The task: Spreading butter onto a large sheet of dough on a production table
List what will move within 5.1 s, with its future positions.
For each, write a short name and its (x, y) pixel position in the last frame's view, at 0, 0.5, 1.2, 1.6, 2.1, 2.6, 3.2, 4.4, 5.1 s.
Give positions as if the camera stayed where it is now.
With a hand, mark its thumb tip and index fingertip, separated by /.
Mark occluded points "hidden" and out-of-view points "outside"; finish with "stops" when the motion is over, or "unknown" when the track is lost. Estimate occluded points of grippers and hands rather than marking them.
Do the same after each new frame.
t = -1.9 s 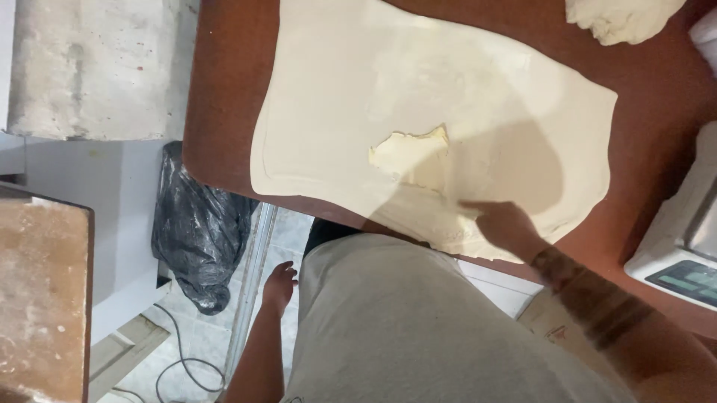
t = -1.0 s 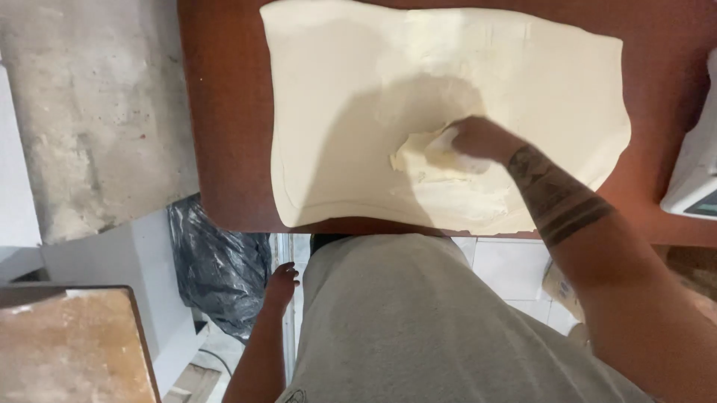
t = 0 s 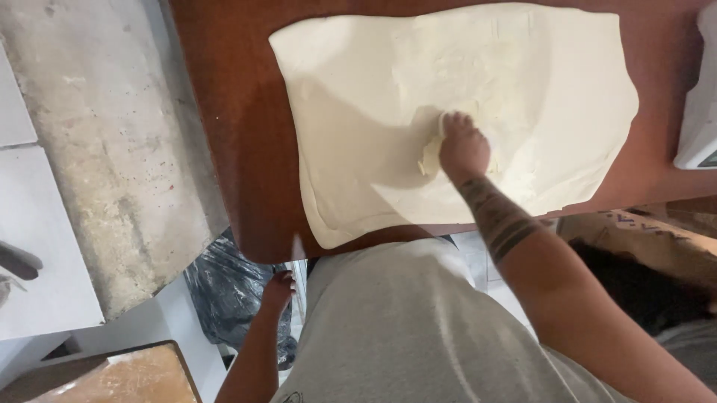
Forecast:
white plastic dough scraper: (446, 123) (461, 117) (396, 145) (405, 146) (524, 135) (509, 129) (504, 134) (527, 125) (488, 137)
yellow piece of butter: (434, 154) (434, 154) (434, 154) (434, 154) (434, 154) (434, 154) (434, 154) (434, 154) (451, 157)
left hand: (296, 281)/(298, 269) (302, 278)/(301, 268) (294, 280)/(295, 280) (293, 275)/(294, 271) (301, 273)/(303, 264) (321, 279)/(324, 274) (326, 269)/(328, 263) (314, 275)/(311, 266) (303, 267)/(300, 273)
right hand: (452, 140)/(445, 118) (464, 132)/(461, 128) (402, 153)/(392, 144) (409, 160)/(398, 146) (527, 135)/(528, 116) (512, 130)/(508, 116) (509, 133)/(504, 120) (538, 124)/(531, 109) (492, 143)/(481, 127)

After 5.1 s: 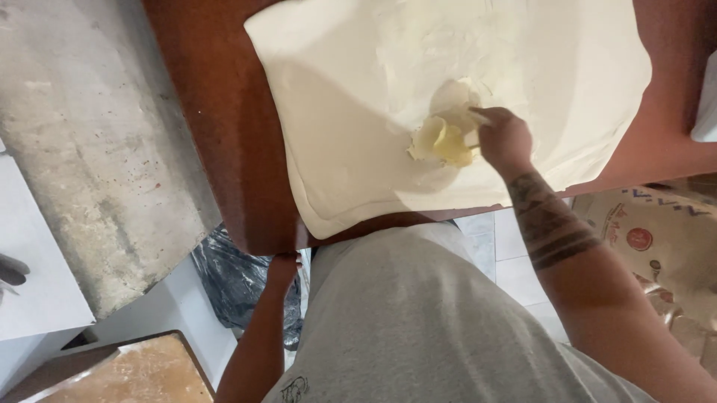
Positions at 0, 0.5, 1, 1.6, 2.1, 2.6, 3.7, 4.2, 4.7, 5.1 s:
white plastic dough scraper: (478, 121) (457, 124) (494, 163) (599, 178) (707, 223) (687, 249) (486, 85) (470, 146) (424, 149) (475, 115)
yellow piece of butter: (444, 142) (433, 153) (431, 162) (464, 181) (693, 106) outside hidden hidden hidden hidden
left hand: (301, 258)/(298, 263) (305, 262)/(307, 263) (412, 179)/(408, 142) (459, 196)/(453, 174) (695, 128)/(676, 102) outside (280, 214)/(263, 205) (275, 181)/(246, 167) stops
right hand: (483, 127)/(471, 110) (465, 130)/(450, 116) (497, 168)/(494, 146) (601, 189)/(600, 165) (710, 231)/(712, 213) (694, 262)/(688, 242) (500, 114)/(479, 89) (487, 155)/(468, 142) (427, 165)/(426, 153) (466, 134)/(470, 118)

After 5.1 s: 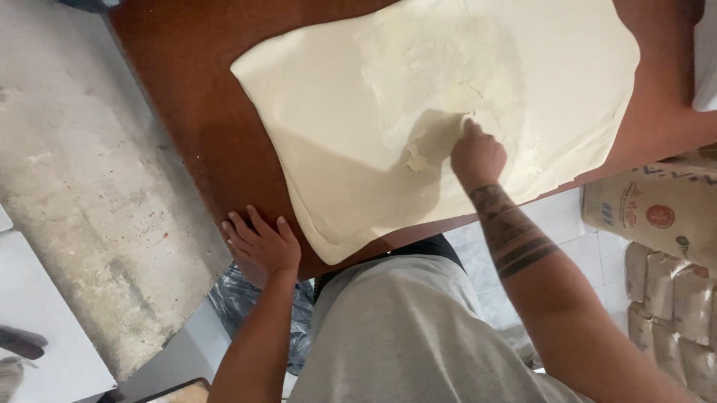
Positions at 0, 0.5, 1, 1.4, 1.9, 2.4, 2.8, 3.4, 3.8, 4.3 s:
white plastic dough scraper: (467, 123) (442, 117) (438, 119) (407, 157) (436, 196) (438, 179) (431, 160) (453, 193) (447, 166) (440, 184)
left hand: (277, 214)/(248, 206) (279, 214)/(248, 205) (279, 218)/(248, 208) (281, 218)/(249, 208) (278, 219)/(248, 208) (279, 221)/(248, 211) (278, 220)/(248, 211) (297, 271)/(270, 267) (424, 321)/(404, 329) (459, 325)/(448, 324)
right hand: (461, 143)/(463, 126) (444, 135)/(438, 119) (441, 140)/(436, 117) (414, 180)/(395, 158) (430, 211)/(414, 206) (420, 197)/(404, 186) (445, 175)/(422, 160) (470, 204)/(445, 205) (460, 204)/(447, 209) (455, 214)/(437, 225)

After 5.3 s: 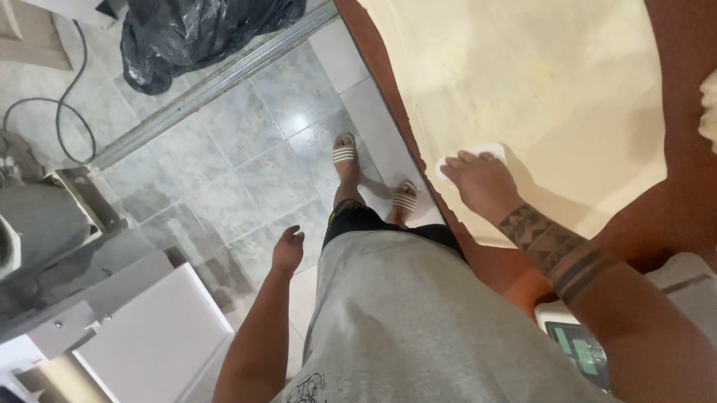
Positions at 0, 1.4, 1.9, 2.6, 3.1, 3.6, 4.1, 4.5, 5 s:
white plastic dough scraper: (482, 156) (479, 192) (497, 200) (445, 66) (444, 120) (659, 71) (517, 155) (612, 118) (659, 41)
left hand: (300, 233)/(297, 227) (321, 248)/(307, 234) (308, 256)/(297, 245) (271, 169)/(270, 165) (255, 164)/(257, 157) (278, 122)/(282, 118) (291, 161)/(294, 157) (320, 135)/(306, 110) (303, 140)/(292, 121)
right hand: (457, 178)/(443, 173) (478, 204)/(469, 201) (506, 203)/(491, 203) (452, 75)/(441, 73) (443, 140)/(431, 117) (656, 97)/(653, 61) (528, 167)/(505, 148) (579, 103)/(585, 90) (645, 54)/(643, 34)

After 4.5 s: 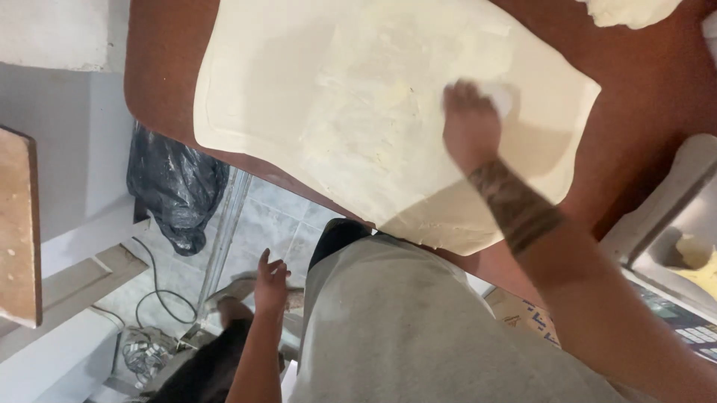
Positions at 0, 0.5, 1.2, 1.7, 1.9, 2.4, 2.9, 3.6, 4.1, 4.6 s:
white plastic dough scraper: (493, 100) (476, 18) (414, 25) (401, 14) (370, 11) outside (342, 58) (380, 46) (423, 7) (355, 116)
left hand: (282, 265)/(264, 251) (274, 275)/(263, 261) (213, 207)/(219, 197) (211, 192)/(220, 179) (197, 172)/(206, 169) (208, 200)/(215, 197) (207, 183)/(214, 177) (200, 177)/(210, 174) (198, 182)/(209, 176) (203, 179)/(212, 173)
right hand: (454, 107)/(450, 94) (472, 37)/(458, 21) (424, 38)/(412, 16) (403, 33)/outside (375, 21)/(368, 11) outside (344, 74)/(338, 50) (379, 53)/(380, 28) (420, 21)/outside (328, 135)/(329, 99)

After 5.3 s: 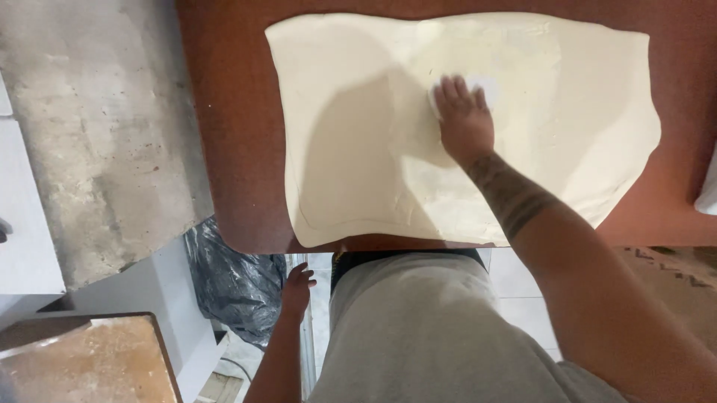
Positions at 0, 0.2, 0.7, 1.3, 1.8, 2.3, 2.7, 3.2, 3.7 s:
white plastic dough scraper: (473, 93) (465, 190) (505, 186) (453, 182) (469, 175) (450, 177) (573, 200) (577, 167) (590, 22)
left hand: (301, 268)/(305, 260) (310, 272)/(314, 262) (318, 269)/(320, 259) (367, 317)/(364, 306) (418, 339)/(410, 329) (415, 334)/(409, 323) (415, 333)/(408, 322) (427, 331)/(418, 314) (422, 323)/(414, 310)
right hand: (442, 119)/(434, 86) (449, 211)/(434, 189) (519, 177)/(514, 169) (458, 194)/(456, 187) (450, 203)/(442, 198) (443, 217)/(431, 218) (584, 212)/(563, 214) (554, 188)/(536, 173) (570, 47)/(545, 23)

